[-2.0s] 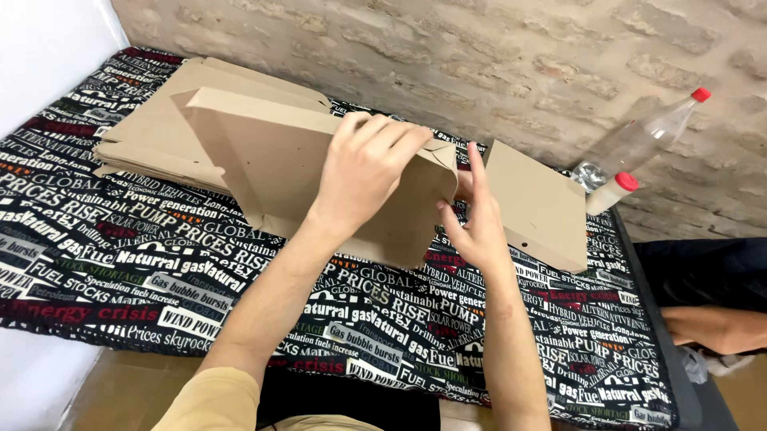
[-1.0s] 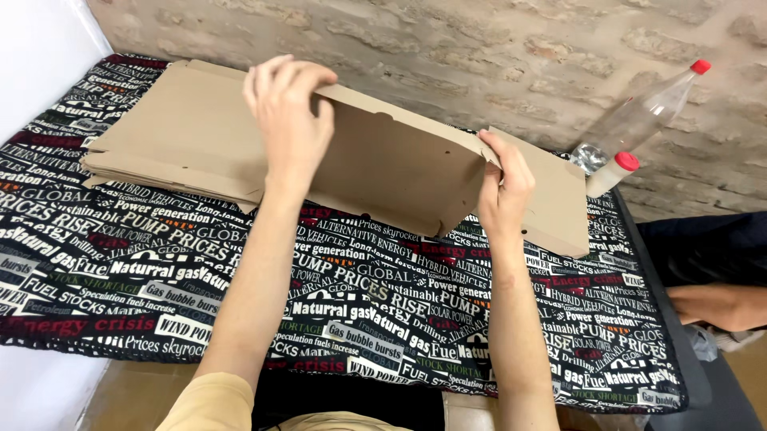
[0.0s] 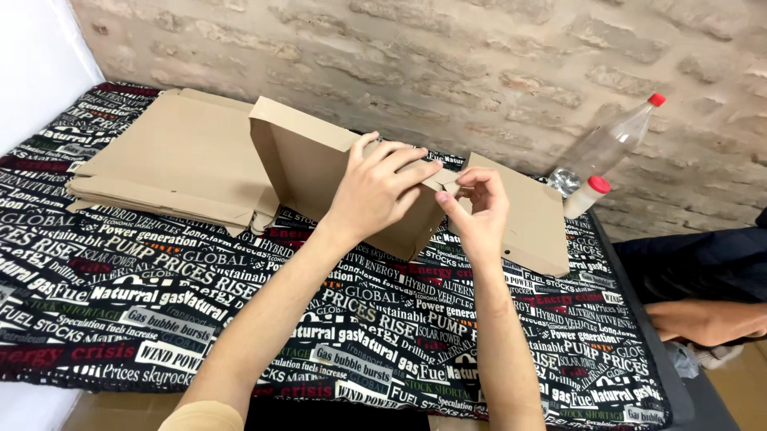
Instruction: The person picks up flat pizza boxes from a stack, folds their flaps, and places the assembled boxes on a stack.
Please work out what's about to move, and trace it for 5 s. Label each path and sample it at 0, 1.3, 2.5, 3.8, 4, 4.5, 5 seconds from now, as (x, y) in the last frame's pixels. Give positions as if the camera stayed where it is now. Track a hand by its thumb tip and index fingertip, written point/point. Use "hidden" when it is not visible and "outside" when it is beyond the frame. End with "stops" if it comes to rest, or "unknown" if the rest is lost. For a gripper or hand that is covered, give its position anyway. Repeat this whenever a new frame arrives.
brown cardboard pizza box base: (336, 182) (361, 196) (353, 203) (376, 191) (368, 186) (385, 187) (385, 187)
left hand: (421, 185)/(439, 168) (365, 141)/(384, 120) (371, 155)/(390, 144) (312, 192)/(318, 176) (263, 147)/(268, 131) (284, 212)/(267, 185) (272, 195)/(272, 194)
right hand: (438, 191)/(462, 184) (477, 188)/(461, 169) (454, 206)/(476, 156) (379, 260)/(376, 240) (381, 235)/(381, 228) (377, 232)/(371, 216) (376, 237)/(367, 222)

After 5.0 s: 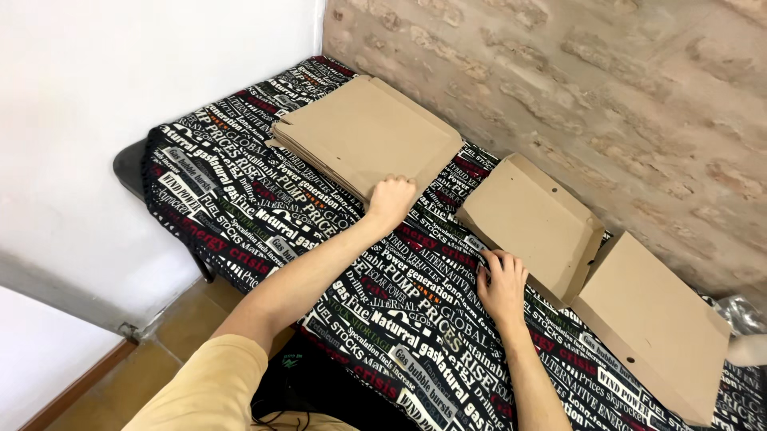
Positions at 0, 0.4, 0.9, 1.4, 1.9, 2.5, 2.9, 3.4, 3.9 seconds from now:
brown cardboard pizza box lid: (372, 134) (374, 105) (498, 129) (536, 247) (507, 231) (482, 227) (543, 211) (563, 220) (545, 254)
left hand: (406, 192)/(406, 191) (415, 115)/(420, 106) (433, 20)/(431, 9) (492, 133)/(507, 135) (577, 230)/(597, 240) (555, 223)/(592, 216) (466, 124)/(503, 114) (443, 108)/(446, 98) (527, 192)/(559, 201)
right hand: (483, 271)/(481, 252) (482, 270)/(481, 253) (567, 247)/(609, 219) (645, 266)/(643, 248) (616, 272)/(609, 246) (580, 276)/(602, 234) (580, 289)/(583, 253) (640, 273)/(697, 275) (626, 293)/(609, 265)

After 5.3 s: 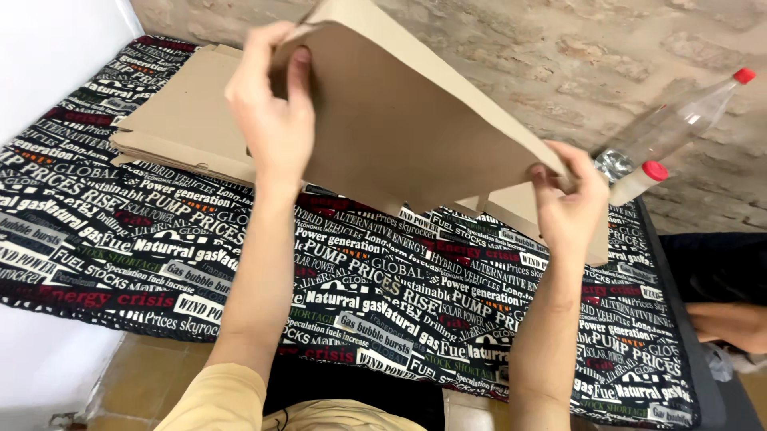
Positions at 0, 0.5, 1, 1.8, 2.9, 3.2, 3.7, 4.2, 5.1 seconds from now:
brown cardboard pizza box lid: (401, 120) (387, 174) (362, 166) (345, 169) (390, 181) (399, 152) (475, 121) (457, 126) (439, 135)
left hand: (296, 48)/(298, 34) (395, 134)/(425, 123) (467, 154)/(485, 160) (448, 151)/(468, 138) (327, 104)/(329, 48) (278, 76)/(289, 62) (373, 102)/(389, 64) (380, 108)/(384, 80) (369, 142)/(380, 117)
right hand: (538, 167)/(543, 146) (511, 167)/(508, 157) (495, 179)/(481, 158) (473, 190)/(490, 141) (489, 174)/(497, 148) (495, 169)/(500, 175) (583, 153)/(563, 137) (542, 148)/(527, 140) (486, 180)/(494, 164)

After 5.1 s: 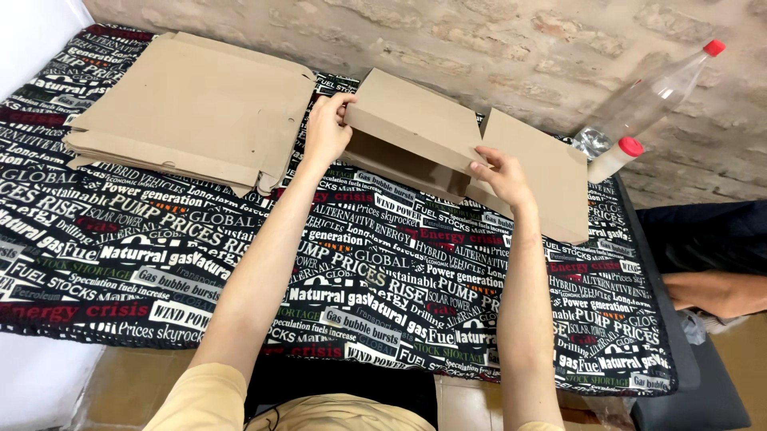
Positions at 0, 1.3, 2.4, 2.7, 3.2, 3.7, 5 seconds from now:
brown cardboard pizza box lid: (416, 117) (420, 102) (577, 170) (557, 162) stops
left hand: (345, 128)/(355, 101) (389, 119)/(362, 101) (272, 150)/(274, 137) (278, 181)/(265, 155) (295, 162)/(282, 141) (311, 132)/(297, 113) (286, 114)/(287, 102)
right hand: (467, 162)/(474, 145) (425, 183)/(439, 153) (531, 187)/(484, 197) (444, 200)/(442, 211) (419, 211)/(425, 212) (418, 209)/(425, 217) (416, 216)/(422, 215)

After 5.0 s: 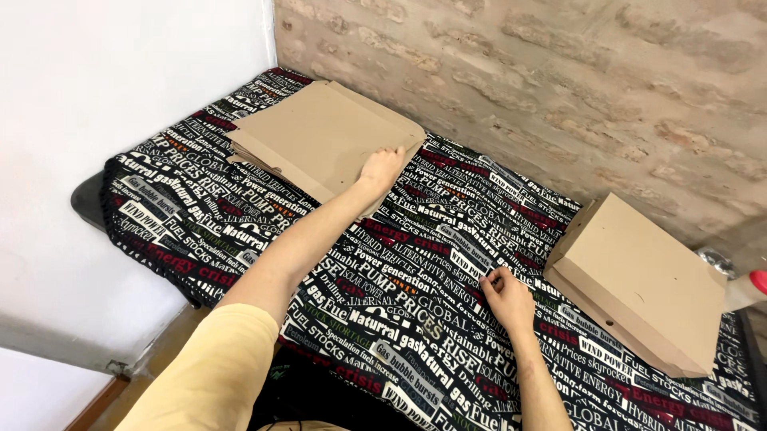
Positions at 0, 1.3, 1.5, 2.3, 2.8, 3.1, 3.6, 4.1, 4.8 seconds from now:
brown cardboard pizza box base: (327, 138) (466, 141) (454, 167) (420, 165) (414, 173) (444, 163) (490, 164) (447, 164) (437, 166)
left hand: (391, 161)/(394, 152) (465, 46)/(509, 52) (487, 84)/(505, 100) (516, 172)/(531, 182) (481, 161)/(511, 145) (440, 123)/(468, 114) (410, 104)/(421, 82) (520, 175)/(539, 177) (524, 176)/(537, 178)
right hand: (481, 281)/(488, 283) (574, 191)/(628, 168) (586, 193)/(636, 175) (553, 198)/(539, 177) (525, 217)/(561, 159) (521, 227)/(518, 218) (617, 195)/(636, 191) (579, 198)/(571, 181) (543, 215)/(551, 164)

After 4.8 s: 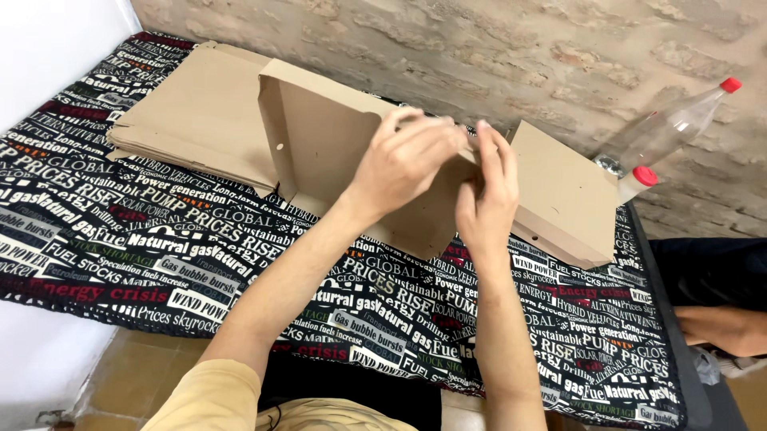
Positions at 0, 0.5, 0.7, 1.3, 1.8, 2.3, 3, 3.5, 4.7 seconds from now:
brown cardboard pizza box base: (360, 162) (414, 123) (430, 132) (371, 150) (364, 151) (393, 144) (423, 123) (408, 154) (419, 153)
left hand: (453, 140)/(467, 141) (317, 58)/(332, 45) (320, 71)/(327, 47) (453, 145)/(473, 150) (450, 144)/(458, 147) (344, 89)/(387, 66) (315, 68)/(304, 86) (364, 135)/(362, 106) (317, 153)/(311, 140)
right hand: (478, 177)/(478, 125) (541, 162)/(544, 141) (558, 149)/(562, 146) (502, 168)/(484, 148) (481, 177)/(472, 133) (475, 189)/(478, 135) (503, 154)/(513, 154) (464, 179)/(486, 160) (411, 197)/(406, 184)

